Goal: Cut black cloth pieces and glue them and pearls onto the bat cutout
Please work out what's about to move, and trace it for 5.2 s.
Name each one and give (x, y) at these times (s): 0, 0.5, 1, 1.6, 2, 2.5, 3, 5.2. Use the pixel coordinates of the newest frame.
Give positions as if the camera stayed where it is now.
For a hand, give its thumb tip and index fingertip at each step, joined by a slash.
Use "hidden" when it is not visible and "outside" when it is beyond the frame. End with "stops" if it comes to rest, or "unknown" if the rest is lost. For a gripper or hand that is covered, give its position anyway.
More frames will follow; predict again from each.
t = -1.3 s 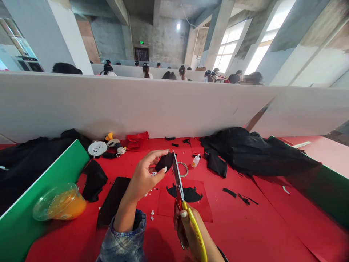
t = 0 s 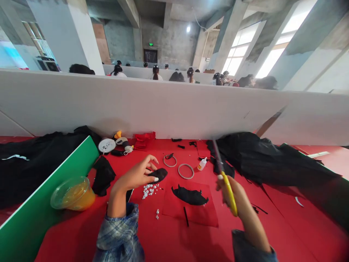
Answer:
scissors with yellow and red handles: (223, 175) (264, 202) (268, 197) (268, 197) (268, 197) (268, 197) (268, 197) hidden
small black cloth piece: (158, 175) (182, 181) (188, 186) (192, 190) (191, 188) (190, 186) (190, 186) (162, 173)
left hand: (157, 178)/(157, 166) (182, 182)/(182, 177) (190, 184)/(189, 187) (190, 184)/(193, 185) (190, 184)/(192, 183) (186, 180)/(188, 178) (184, 181)/(187, 178) (163, 176)/(157, 166)
right hand: (215, 174)/(216, 181) (261, 203)/(272, 211) (239, 191)/(244, 190) (198, 198)/(195, 179) (201, 194)/(195, 183) (201, 195)/(194, 187) (202, 191)/(196, 182) unknown

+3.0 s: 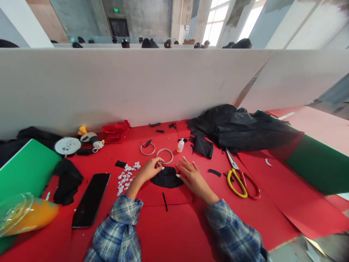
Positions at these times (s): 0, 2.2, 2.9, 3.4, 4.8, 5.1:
scissors with yellow and red handles: (236, 171) hidden (194, 177) (188, 167) (164, 219) (163, 215)
small black cloth piece: (168, 172) (90, 180) (139, 163) (144, 159) (142, 153) (140, 153)
left hand: (162, 168)/(165, 164) (86, 185)/(86, 170) (144, 167)/(129, 147) (144, 163)/(140, 158) (145, 159)/(139, 146) (144, 158)/(139, 145)

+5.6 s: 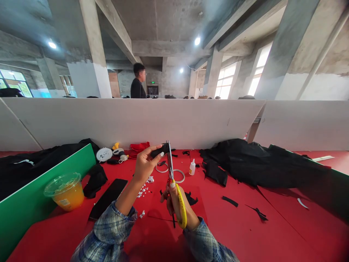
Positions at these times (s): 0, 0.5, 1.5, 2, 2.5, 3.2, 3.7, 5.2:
scissors with yellow and red handles: (172, 180) (173, 181) (173, 181) (211, 169) (210, 173) (209, 177) (214, 178) (207, 176)
small black cloth piece: (161, 150) (160, 152) (158, 155) (166, 191) (167, 189) (188, 175) (188, 176) (179, 157)
right hand: (172, 182)/(165, 194) (170, 181)/(166, 194) (171, 176)/(169, 195) (201, 170)/(206, 176) unknown

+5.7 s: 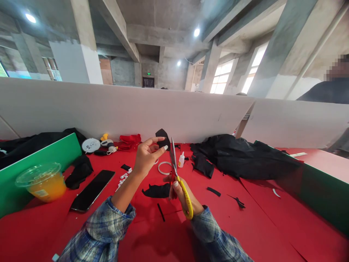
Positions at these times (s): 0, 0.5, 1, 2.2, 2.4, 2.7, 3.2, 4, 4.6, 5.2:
left hand: (167, 147)/(164, 139) (171, 149)/(166, 141) (169, 149)/(165, 141) (166, 149)/(164, 140) (165, 149)/(162, 141) (163, 148)/(162, 140) (161, 143)/(159, 138) (161, 145)/(159, 139) (163, 149)/(163, 143) (164, 149)/(165, 144)
right hand: (173, 180)/(165, 181) (175, 177)/(167, 185) (176, 176)/(168, 189) (172, 177)/(171, 196) (171, 178)/(171, 196) (170, 178)/(171, 196) (171, 184)/(162, 185) (172, 182)/(162, 190) (174, 180)/(164, 188) (174, 178)/(165, 188)

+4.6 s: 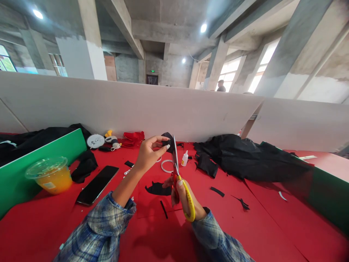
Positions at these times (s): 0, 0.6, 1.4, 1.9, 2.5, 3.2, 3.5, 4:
small black cloth piece: (168, 142) (169, 143) (169, 142) (169, 142) (167, 142) (164, 143) (163, 143) (162, 144)
left hand: (168, 147)/(168, 140) (169, 147)/(170, 142) (169, 147)/(170, 141) (169, 148)/(169, 141) (167, 147)/(167, 138) (166, 148)/(165, 136) (164, 148)/(165, 136) (161, 149)/(164, 135)
right hand: (178, 178)/(168, 186) (178, 177)/(168, 186) (177, 176)/(171, 191) stops

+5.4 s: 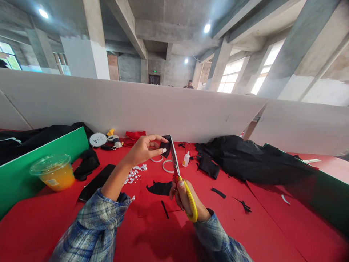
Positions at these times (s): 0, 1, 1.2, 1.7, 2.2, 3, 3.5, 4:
scissors with yellow and red handles: (179, 177) (179, 177) (179, 177) (178, 178) (178, 178) (208, 164) (224, 173) (222, 175)
small black cloth piece: (165, 146) (163, 146) (162, 146) (161, 147) (160, 147) (162, 155) (163, 179) (166, 180)
left hand: (165, 150)/(167, 143) (162, 151)/(164, 143) (160, 151)/(163, 144) (159, 151)/(162, 144) (158, 152)/(162, 144) (160, 160)/(159, 153) (164, 181)/(165, 173) (167, 181)/(167, 176)
right hand: (180, 178)/(173, 195) (176, 179)/(175, 196) (176, 179)/(175, 196) (176, 180)/(175, 198) (175, 179)/(175, 200) (200, 159)/(194, 176) (213, 172)/(225, 183) (212, 172)/(223, 183)

